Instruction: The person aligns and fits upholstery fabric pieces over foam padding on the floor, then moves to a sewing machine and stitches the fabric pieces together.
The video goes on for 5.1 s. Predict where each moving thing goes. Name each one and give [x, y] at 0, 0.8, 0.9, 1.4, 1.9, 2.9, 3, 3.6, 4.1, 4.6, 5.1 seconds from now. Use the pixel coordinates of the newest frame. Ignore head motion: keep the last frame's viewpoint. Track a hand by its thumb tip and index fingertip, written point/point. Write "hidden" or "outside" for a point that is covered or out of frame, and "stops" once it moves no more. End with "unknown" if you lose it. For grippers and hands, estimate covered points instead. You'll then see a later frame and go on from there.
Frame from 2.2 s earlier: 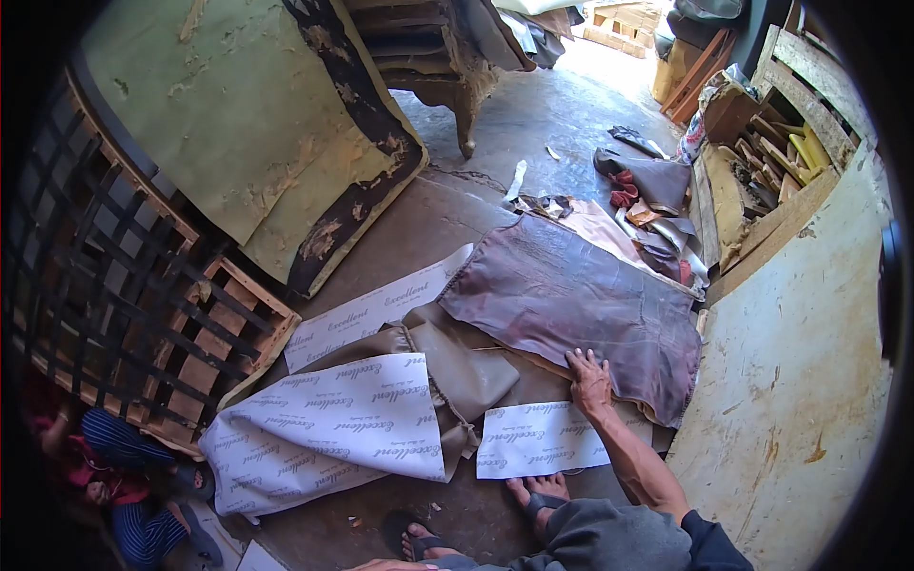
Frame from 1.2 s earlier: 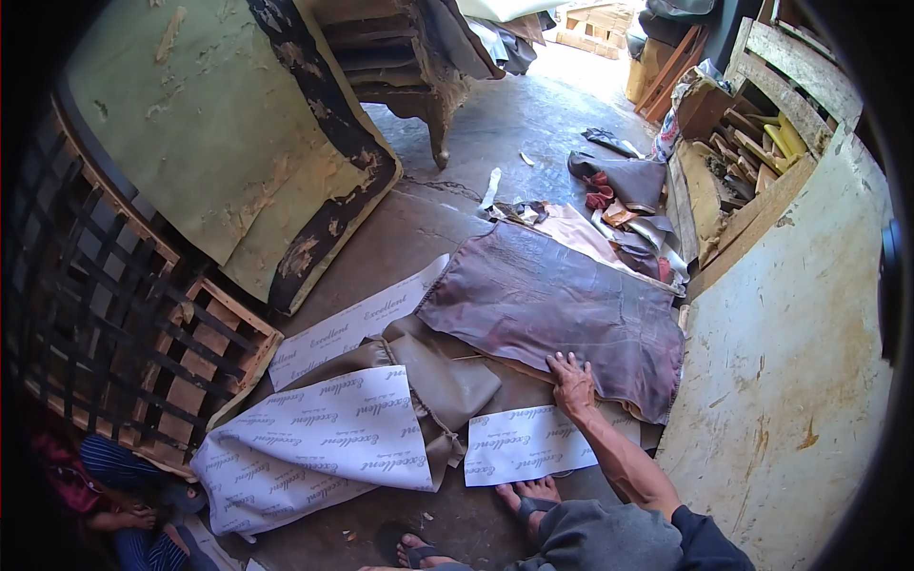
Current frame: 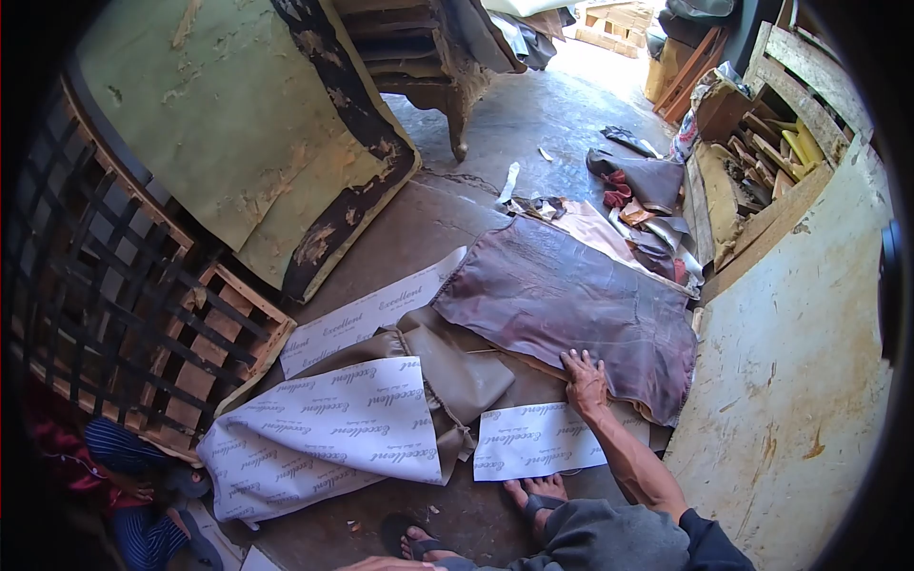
brown faux-leather upholstery cover with white printed backing: [354, 417] [357, 417] [358, 416] [354, 416] [356, 415] [351, 413] [347, 416] [359, 443] [360, 445] [356, 451] [351, 446]
left hand: outside [321, 400]/[310, 378] [322, 399]/[310, 376] [322, 398]/[313, 381] [324, 399]/[313, 382] [288, 487]/[282, 480] [309, 513]/[305, 498] outside outside/[445, 569] outside/[450, 567] [390, 428]/[371, 404]

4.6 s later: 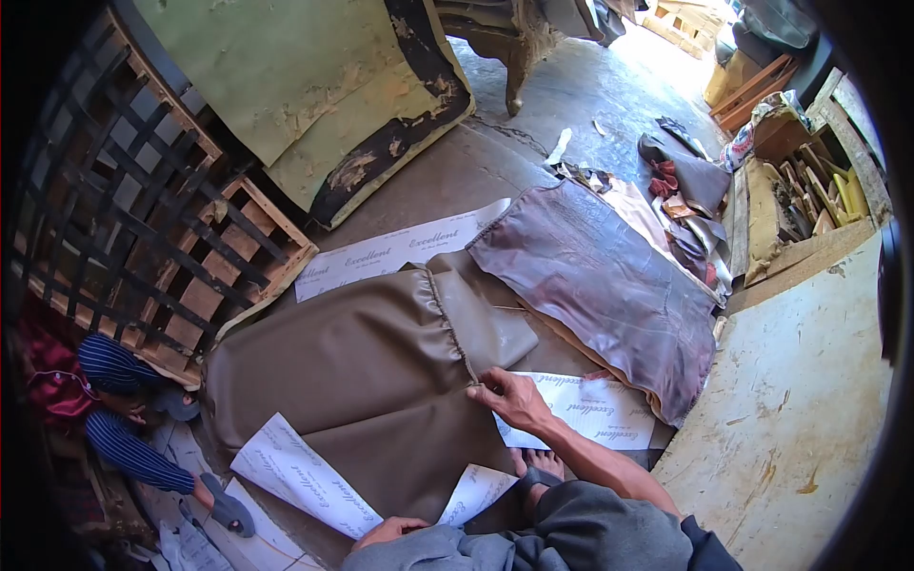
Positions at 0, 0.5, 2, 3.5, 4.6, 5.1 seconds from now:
brown faux-leather upholstery cover with white printed backing: [364, 393] [360, 387] [381, 386] [407, 338] [411, 328] [413, 315]
left hand: [425, 536]/[434, 528] [402, 373]/[387, 344] [462, 371]/[463, 327] [429, 246]/[424, 253] [431, 225]/[422, 233] [402, 258]/[412, 250]
right hand: [473, 389]/[481, 377] [486, 373]/[491, 370] [507, 344]/[519, 319] [447, 304]/[461, 298] [449, 308]/[459, 301] [447, 314]/[452, 300]

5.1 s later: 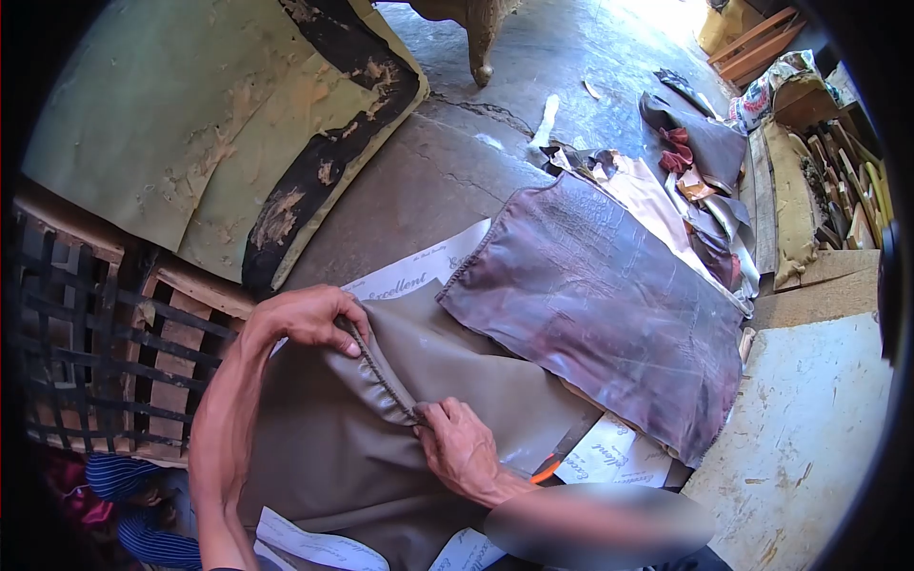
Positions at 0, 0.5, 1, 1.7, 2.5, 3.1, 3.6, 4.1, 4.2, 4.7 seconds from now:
brown faux-leather upholstery cover with white printed backing: [378, 435] [376, 436] [377, 441] [392, 441] [405, 441] [402, 439] [400, 436] [407, 444] [402, 443] [406, 457]
left hand: [351, 358]/[364, 337] [372, 337]/[366, 325] [371, 343]/[365, 329] [398, 335]/[396, 323] [389, 318]/[385, 309] [391, 317]/[389, 308] [397, 320]/[397, 308] [403, 323]/[402, 313] [401, 322]/[400, 312] [405, 398]/[396, 361]
right hand: [421, 425]/[424, 408] [428, 420]/[432, 409] [424, 430]/[429, 418] [478, 489]/[499, 469] [480, 503]/[485, 487] [482, 490]/[485, 478] [486, 477]/[486, 458] [521, 402]/[534, 395] [528, 401]/[540, 399] [447, 458]/[452, 415]

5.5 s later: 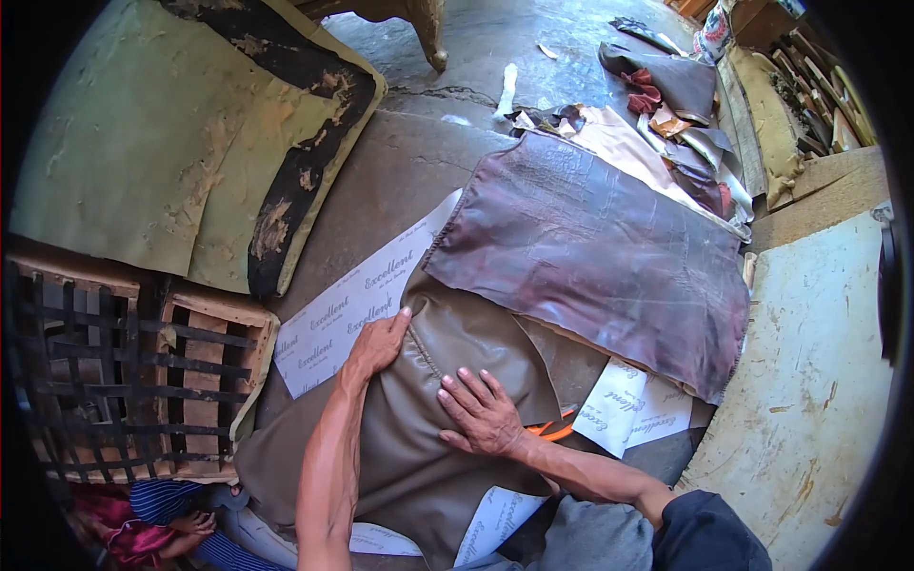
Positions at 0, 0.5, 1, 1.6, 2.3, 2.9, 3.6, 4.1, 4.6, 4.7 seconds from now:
brown faux-leather upholstery cover with white printed backing: [400, 435] [409, 451] [407, 456] [362, 474] [330, 506] [311, 506] [388, 495] [379, 514] [317, 564] [314, 563]
left hand: [406, 305]/[401, 319] [457, 421]/[443, 385] [473, 429]/[459, 393] [404, 512]/[378, 494] [277, 532]/[279, 524] [266, 510]/[263, 507] [346, 562]/[343, 562] [339, 559]/[342, 561] [343, 567]/[343, 569] [341, 569]/outside
right hand: [443, 429]/[439, 389] [504, 441]/[506, 405] [498, 426]/[501, 415] [504, 420]/[508, 409] [321, 513]/[302, 506] [331, 439]/[317, 402] [393, 390]/[387, 350] [393, 402]/[385, 360] [278, 529]/[269, 532] [289, 545]/[284, 547]

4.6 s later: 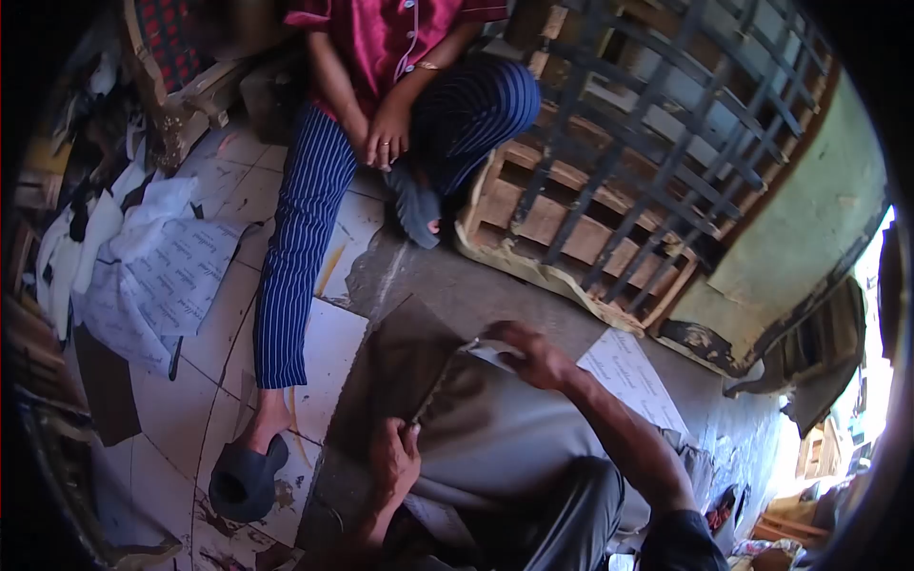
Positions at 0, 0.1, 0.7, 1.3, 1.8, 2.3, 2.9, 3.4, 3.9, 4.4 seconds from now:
brown faux-leather upholstery cover with white printed backing: [493, 428] [486, 423] [471, 415] [463, 422] [462, 433] [482, 426] [471, 430] stops
left hand: [415, 426]/[403, 424] [413, 426]/[400, 424] [401, 435]/[389, 438] [363, 444]/[372, 466] [363, 434]/[375, 455] [376, 461]/[360, 460] [387, 458]/[365, 460] [383, 461]/[376, 452] [392, 451]/[369, 450] [383, 476]/[369, 464]
right hand: [499, 352]/[486, 332] [452, 354]/[435, 338] [416, 355]/[441, 357] [395, 332]/[411, 341] [415, 338]/[423, 330] unknown

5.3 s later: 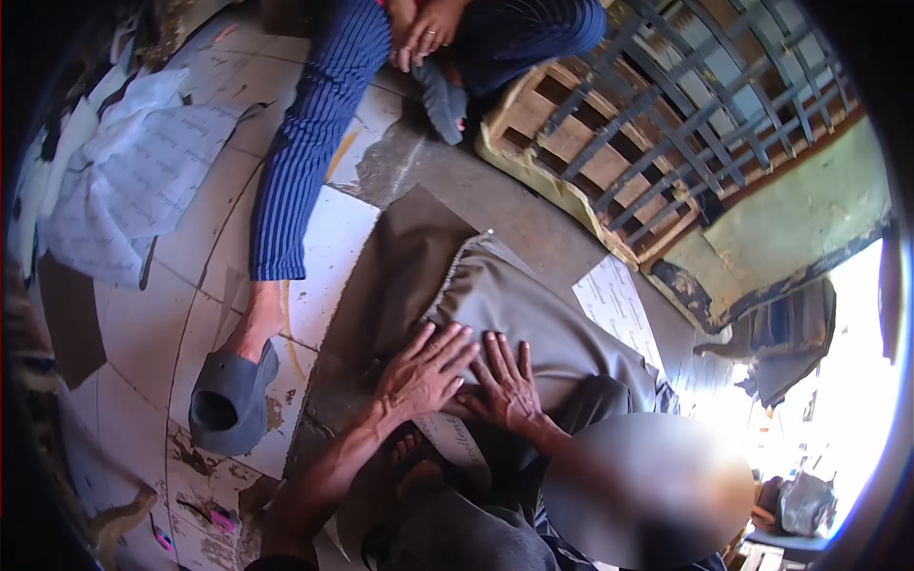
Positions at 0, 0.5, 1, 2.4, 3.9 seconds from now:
brown faux-leather upholstery cover with white printed backing: [514, 335] [545, 372] [546, 387] [590, 423] [619, 404]
left hand: [459, 377]/[474, 342] [460, 380]/[469, 338] [360, 384]/[344, 354] [529, 464]/[555, 441] [570, 276]/[566, 257]
right hand: [464, 394]/[472, 345] [593, 404]/[595, 363] [587, 472]/[598, 475] [619, 506]/[607, 504] [666, 444]/[670, 432]

